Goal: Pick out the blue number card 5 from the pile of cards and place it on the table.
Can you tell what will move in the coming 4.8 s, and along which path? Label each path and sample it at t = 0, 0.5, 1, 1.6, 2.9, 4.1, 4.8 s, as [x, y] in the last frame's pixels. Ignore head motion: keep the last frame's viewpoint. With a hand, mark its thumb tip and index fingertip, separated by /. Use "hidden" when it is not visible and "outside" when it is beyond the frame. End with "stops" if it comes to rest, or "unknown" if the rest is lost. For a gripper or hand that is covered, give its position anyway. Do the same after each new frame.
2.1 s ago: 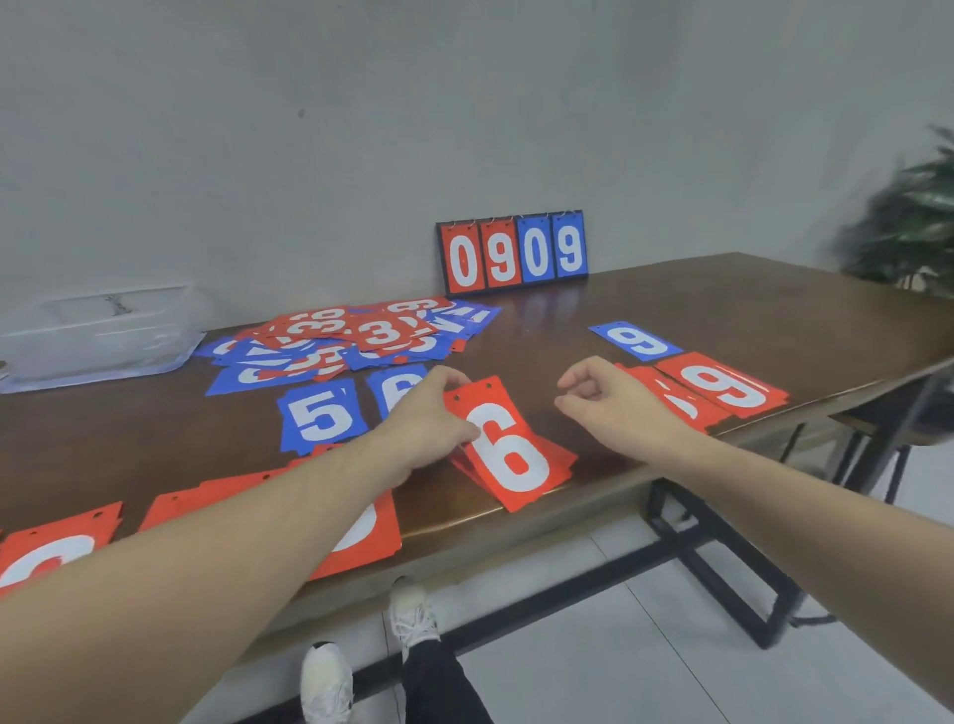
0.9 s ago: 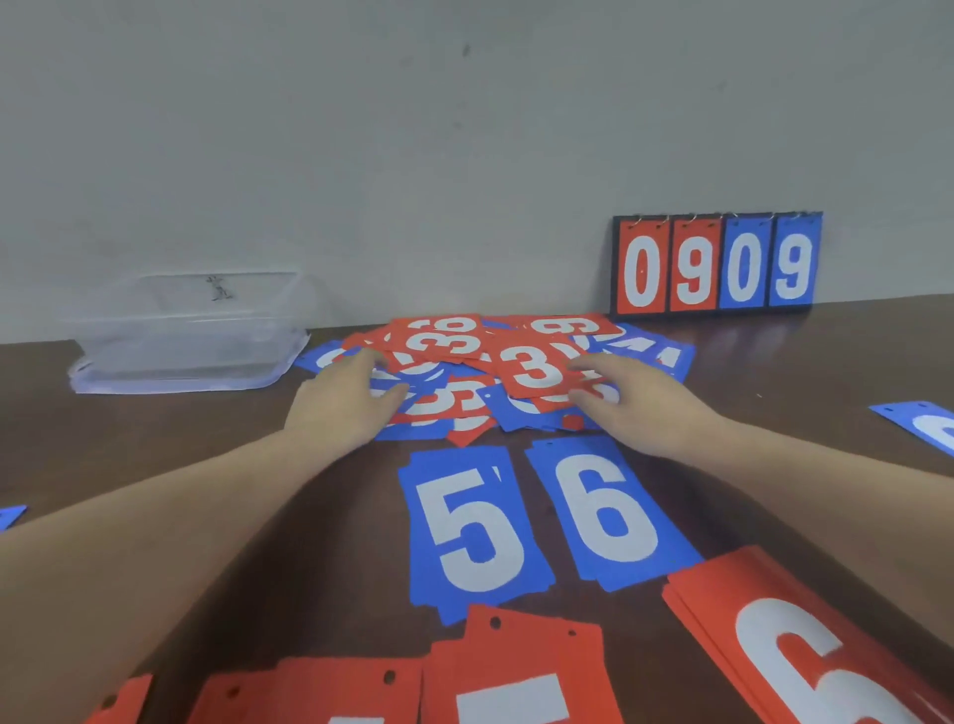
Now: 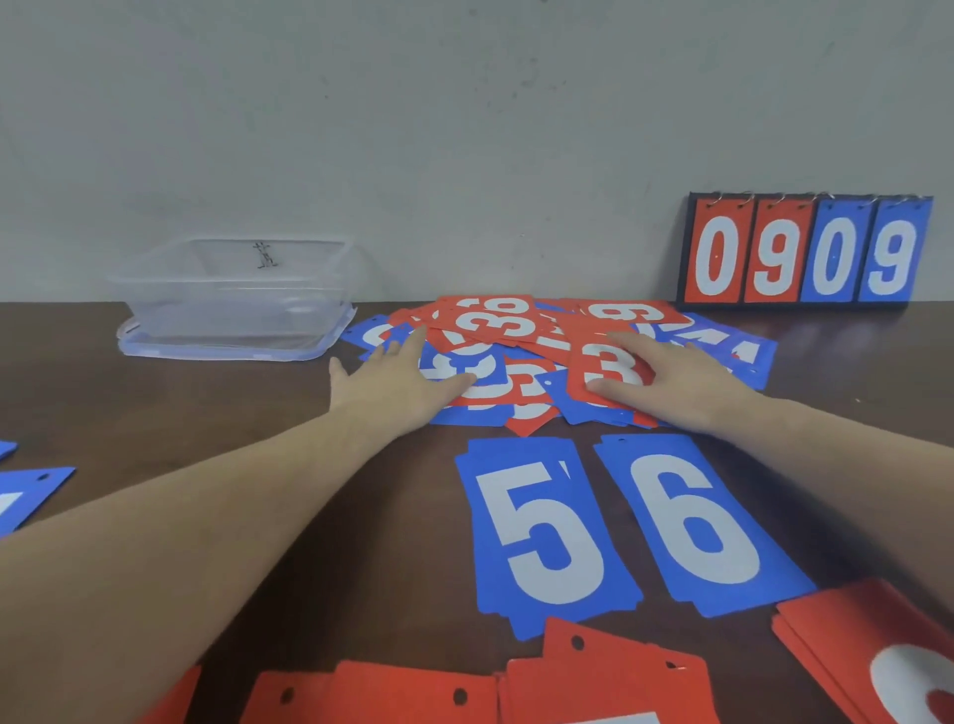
blue number 5 card: [444, 367] [432, 333] [477, 348] [378, 566] outside outside outside
red number 3 card: [608, 366] [625, 357] [628, 326] [594, 524] outside stops
left hand: [472, 370]/[418, 325] [427, 344]/[402, 310] [459, 379]/[414, 243] [313, 517]/[300, 333] outside [582, 693]/[593, 570] outside/[601, 631]
right hand: [591, 374]/[606, 336] [604, 376]/[628, 300] [650, 388]/[697, 253] [642, 508]/[641, 478] [156, 697]/[198, 582] [783, 591]/[765, 540] outside/[664, 631]

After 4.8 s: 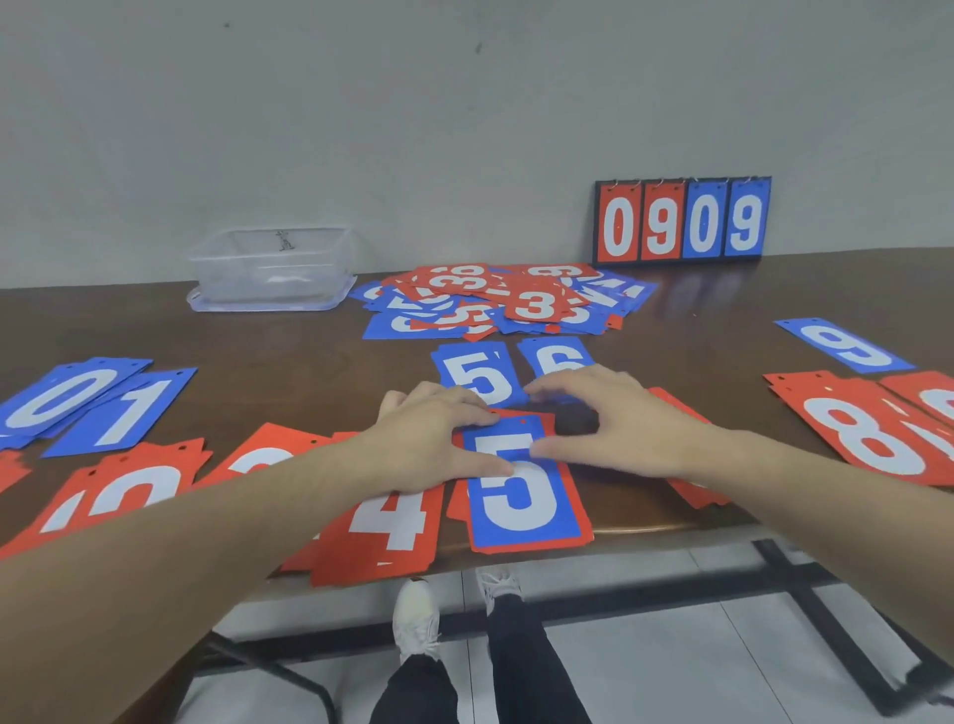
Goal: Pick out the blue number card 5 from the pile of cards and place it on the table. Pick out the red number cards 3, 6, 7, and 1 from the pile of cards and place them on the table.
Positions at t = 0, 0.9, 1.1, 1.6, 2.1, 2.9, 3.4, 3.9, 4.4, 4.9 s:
blue number 5 card: [517, 479] [526, 393] [514, 387] [479, 374] stops
red number 3 card: [534, 305] [534, 305] [534, 305] [534, 305] [534, 305] [539, 285] [556, 268] [522, 279] [410, 332] [211, 399]
red number 3 card: [455, 282] [455, 282] [455, 282] [455, 282] [455, 282] [473, 280] [465, 269] [430, 291] [302, 353] [267, 397]
left hand: [514, 460]/[504, 412] [463, 320]/[481, 331] [474, 353]/[472, 315] [430, 329]/[440, 314] [457, 287]/[449, 276] [485, 285]/[463, 265] [470, 280]/[467, 256] [433, 317]/[428, 232] [278, 345]/[219, 236] [209, 376]/[189, 322]
right hand: [530, 445]/[524, 392] [535, 412]/[543, 307] [522, 381]/[519, 303] [496, 353]/[490, 311] [523, 307]/[534, 278] [530, 303]/[543, 249] [556, 294]/[567, 224] [535, 307]/[552, 240] [428, 326]/[418, 319] [247, 399]/[274, 401]

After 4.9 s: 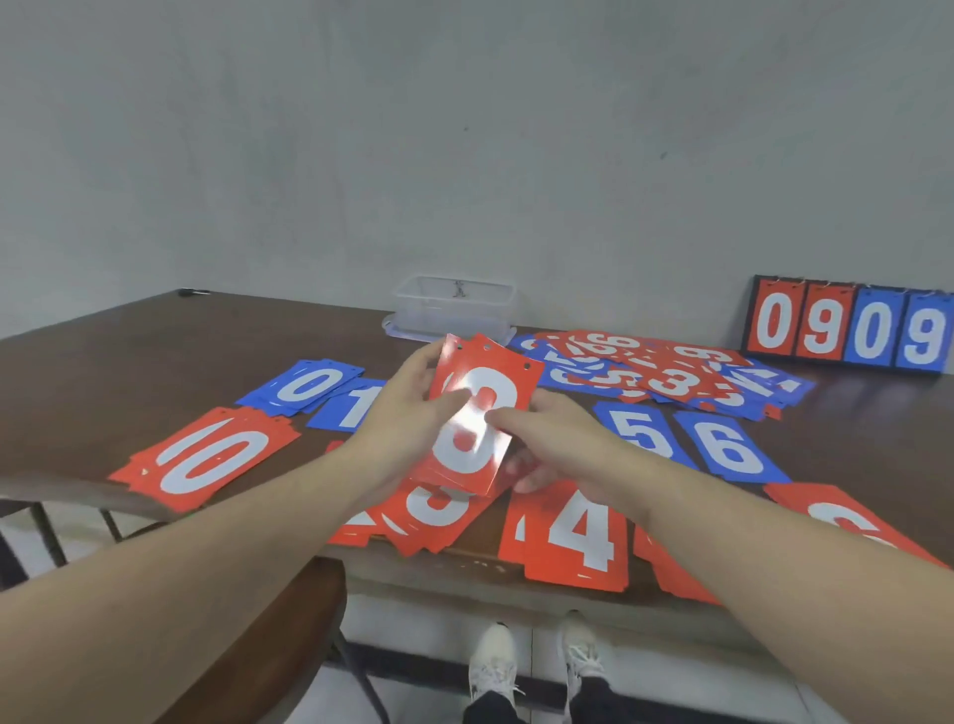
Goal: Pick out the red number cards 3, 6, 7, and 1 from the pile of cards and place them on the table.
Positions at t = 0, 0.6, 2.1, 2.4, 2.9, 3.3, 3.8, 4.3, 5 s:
red number 3 card: [468, 409] [467, 496] hidden hidden hidden hidden hidden hidden hidden
red number 3 card: [480, 417] [470, 498] [456, 493] [439, 506] stops
red number 3 card: [672, 382] [672, 382] [672, 382] [672, 382] [672, 382] [672, 382] [672, 380] [677, 376] [709, 356]
left hand: [472, 391]/[468, 349] [386, 450]/[435, 435] [430, 463]/[459, 445] [455, 434]/[479, 419] [586, 390]/[595, 380] [608, 361]/[606, 337] [622, 349]/[602, 331] [610, 343]/[612, 341] [601, 328]/[610, 329]
right hand: [487, 414]/[499, 420] [491, 452]/[488, 429] [482, 511]/[468, 511] [522, 469]/[507, 466] [678, 409]/[665, 405] [681, 381]/[684, 367] [675, 380]/[679, 356] [677, 384]/[692, 336] [710, 367]/[750, 301]

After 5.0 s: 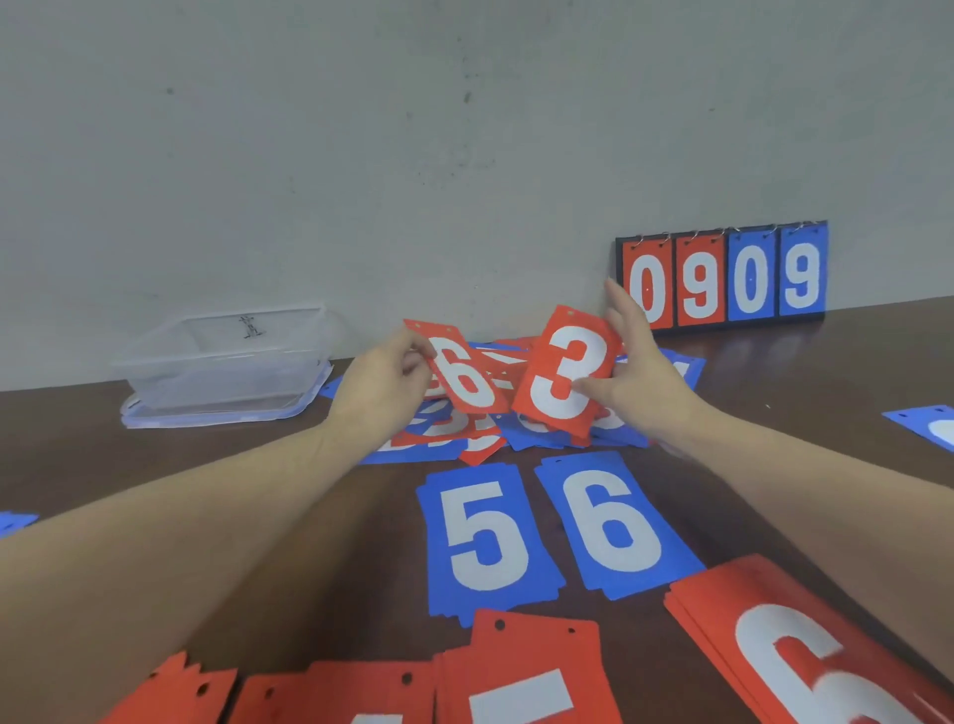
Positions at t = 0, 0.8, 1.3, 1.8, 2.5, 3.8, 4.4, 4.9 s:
red number 6 card: [459, 369] [485, 488] [513, 562] [733, 591] [805, 655] stops
red number 3 card: [566, 370] [692, 480] [802, 536] outside [513, 600] outside stops
left hand: [415, 359]/[430, 356] [435, 517]/[407, 390] [464, 587]/[494, 553] [738, 599]/[713, 613] [311, 599]/[306, 602] [244, 506]/[257, 494] [422, 392]/[424, 379] [448, 389]/[433, 355]
right hand: [572, 385]/[603, 282] [712, 512]/[748, 357] [846, 512]/[818, 492] outside [541, 657]/[537, 469] [421, 521]/[413, 499] [556, 395]/[560, 378] [536, 402]/[538, 360]

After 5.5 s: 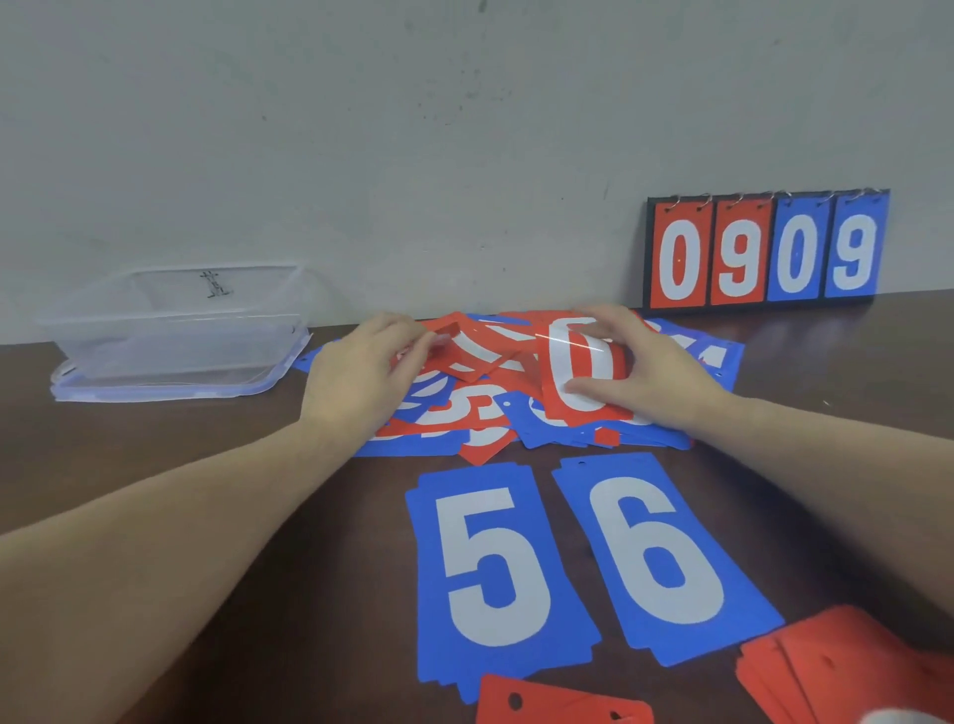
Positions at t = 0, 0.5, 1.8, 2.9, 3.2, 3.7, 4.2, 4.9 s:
red number 6 card: [429, 343] [439, 309] outside hidden outside outside outside outside
red number 0 card: [581, 366] [587, 339] outside outside outside outside hidden hidden
left hand: [426, 335]/[424, 331] [408, 334]/[429, 299] unknown
right hand: [566, 384]/[573, 307] [587, 357]/[635, 237] outside outside outside [813, 652]/[786, 560] outside [719, 436]/[707, 406]

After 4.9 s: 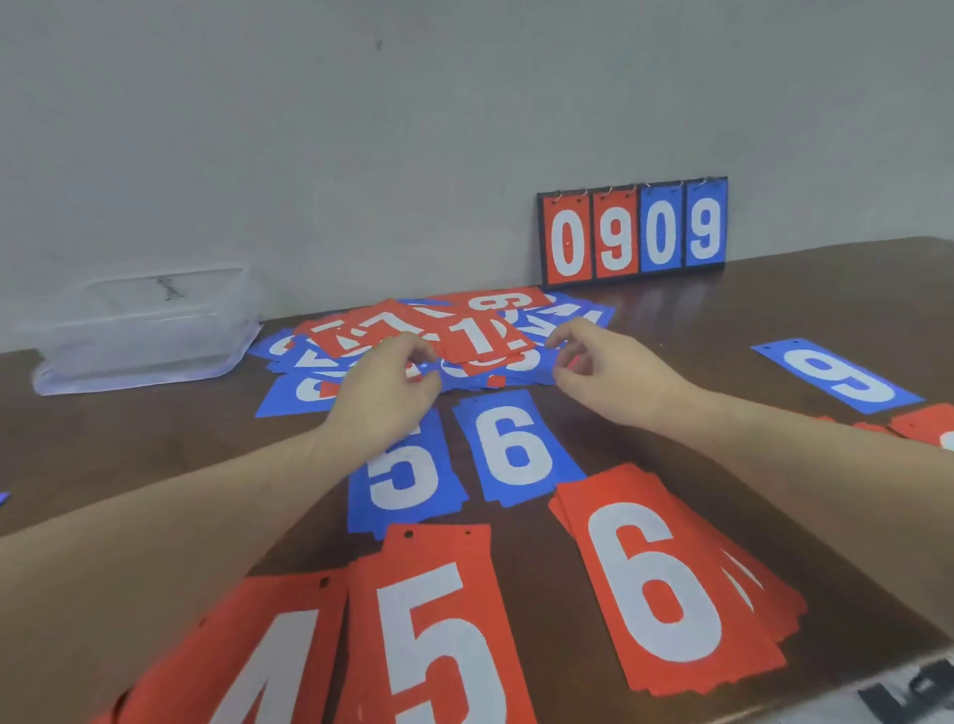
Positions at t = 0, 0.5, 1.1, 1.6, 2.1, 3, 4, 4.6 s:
red number 7 card: [388, 324] [388, 324] [394, 346] [385, 336] [395, 335] [346, 387] [230, 535] [549, 502]
red number 1 card: [474, 337] [474, 337] [475, 345] [476, 327] [501, 314] [480, 400] [406, 468] [713, 422]
left hand: [432, 370]/[435, 358] [404, 332]/[389, 309] [405, 348]/[399, 309] [408, 346]/[397, 306] [409, 340]/[397, 292] [298, 429]/[304, 352] [80, 600]/[85, 478] [506, 500]/[490, 422]
right hand: [557, 369]/[548, 349] [473, 332]/[469, 326] [467, 355]/[474, 304] [465, 349]/[475, 286] [495, 333]/[506, 267] [503, 394]/[483, 357] [411, 426]/[407, 388] [728, 384]/[718, 365]

